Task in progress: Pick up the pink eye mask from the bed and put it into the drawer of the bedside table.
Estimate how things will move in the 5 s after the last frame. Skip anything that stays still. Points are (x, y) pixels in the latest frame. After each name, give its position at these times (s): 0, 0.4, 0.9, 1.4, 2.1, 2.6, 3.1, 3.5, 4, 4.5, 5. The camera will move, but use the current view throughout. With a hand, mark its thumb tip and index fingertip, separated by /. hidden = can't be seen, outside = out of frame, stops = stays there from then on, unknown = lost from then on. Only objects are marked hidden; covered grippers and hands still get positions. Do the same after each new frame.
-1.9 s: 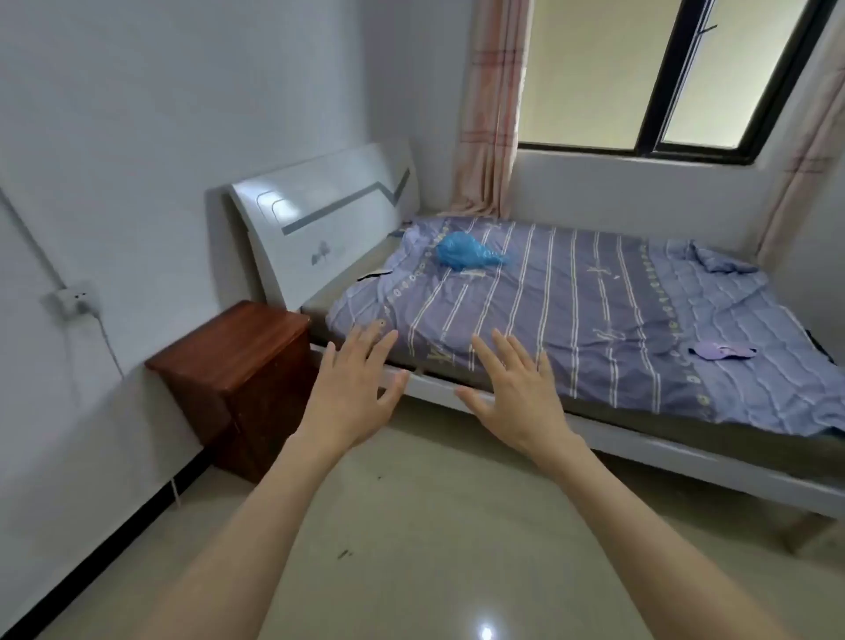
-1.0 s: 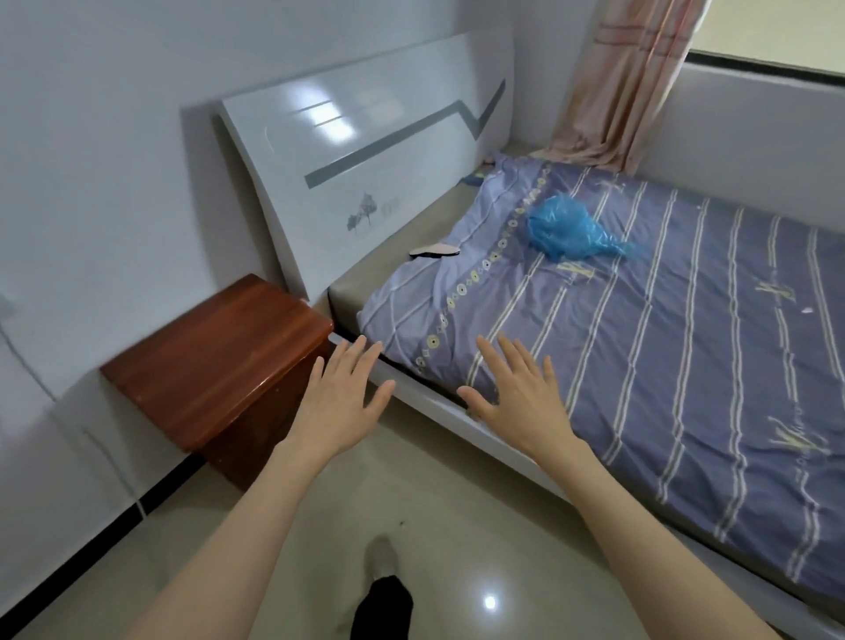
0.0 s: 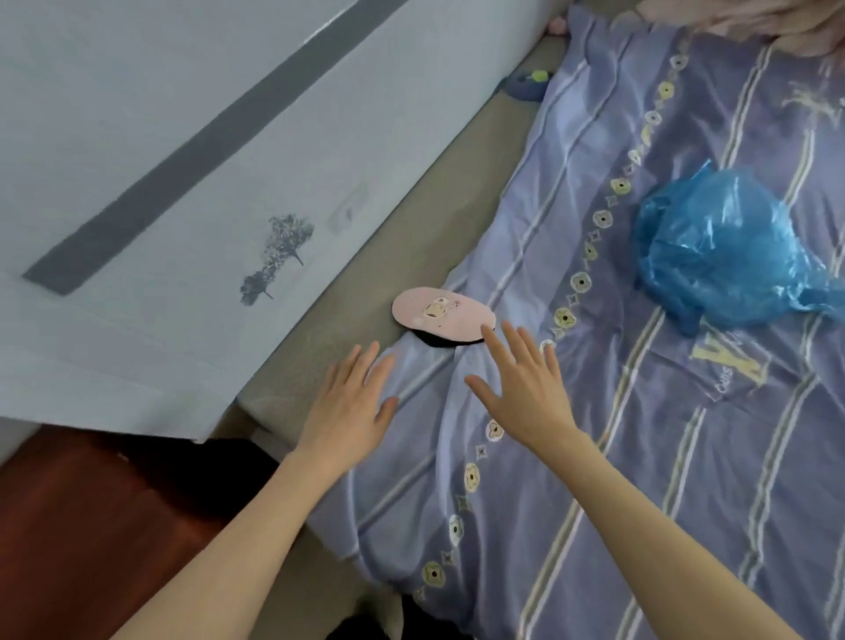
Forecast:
pink eye mask: (444, 314) (441, 312) (411, 274) (360, 371) outside outside outside outside outside outside outside
left hand: (395, 393)/(389, 347) (442, 346)/(448, 312) (394, 282)/(401, 274) (327, 384)/(337, 360) outside outside outside outside outside outside outside
right hand: (469, 371)/(488, 320) (469, 352)/(475, 315) (467, 308)/(479, 287) (418, 352)/(399, 366) outside outside outside/(232, 632) (203, 635)/(202, 626) outside outside outside

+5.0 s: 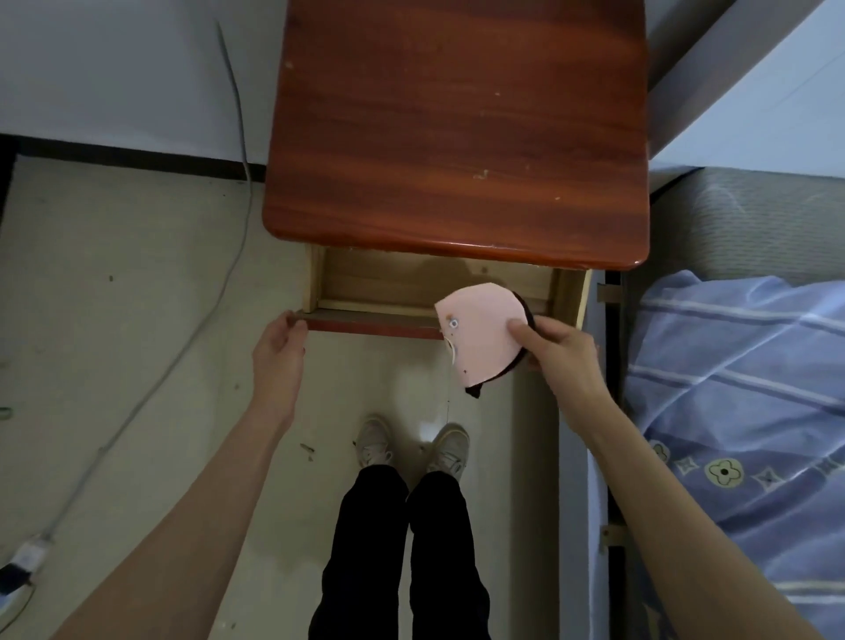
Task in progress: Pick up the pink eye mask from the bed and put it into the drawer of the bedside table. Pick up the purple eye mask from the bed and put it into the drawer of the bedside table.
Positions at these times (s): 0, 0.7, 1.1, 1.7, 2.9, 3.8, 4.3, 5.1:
pink eye mask: (482, 334) (356, 273) stops
left hand: (302, 323)/(292, 311) (308, 324)/(291, 307) (314, 330)/(287, 308) (373, 310)/(363, 232) unknown
right hand: (508, 322)/(507, 323) (381, 276)/(378, 280) (390, 284)/(392, 286) (488, 327)/(517, 255) unknown

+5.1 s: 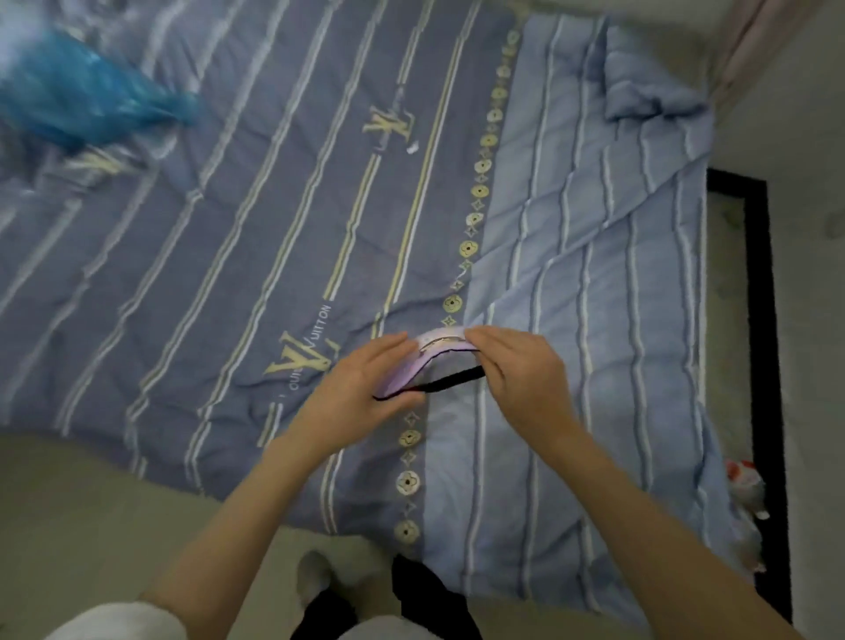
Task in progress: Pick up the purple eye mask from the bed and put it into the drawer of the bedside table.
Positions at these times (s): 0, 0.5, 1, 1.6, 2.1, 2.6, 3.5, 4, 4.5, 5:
purple eye mask: (430, 360) outside outside outside outside outside outside outside outside outside
left hand: (415, 388)/(415, 342) outside outside outside outside outside outside outside outside outside
right hand: (484, 346)/(471, 334) outside outside outside outside outside outside outside outside outside

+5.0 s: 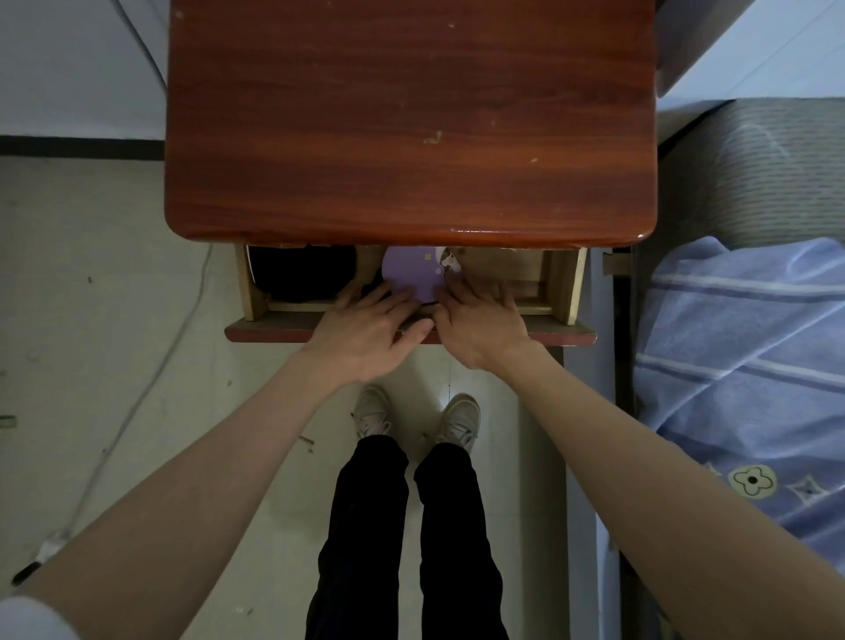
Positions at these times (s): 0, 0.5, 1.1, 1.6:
left hand: (427, 320)/(421, 298) (412, 331)/(401, 287) (361, 350)/(356, 232) (353, 329)/(353, 224)
right hand: (438, 307)/(436, 289) (438, 308)/(433, 286) (469, 359)/(466, 249) (473, 318)/(482, 228)

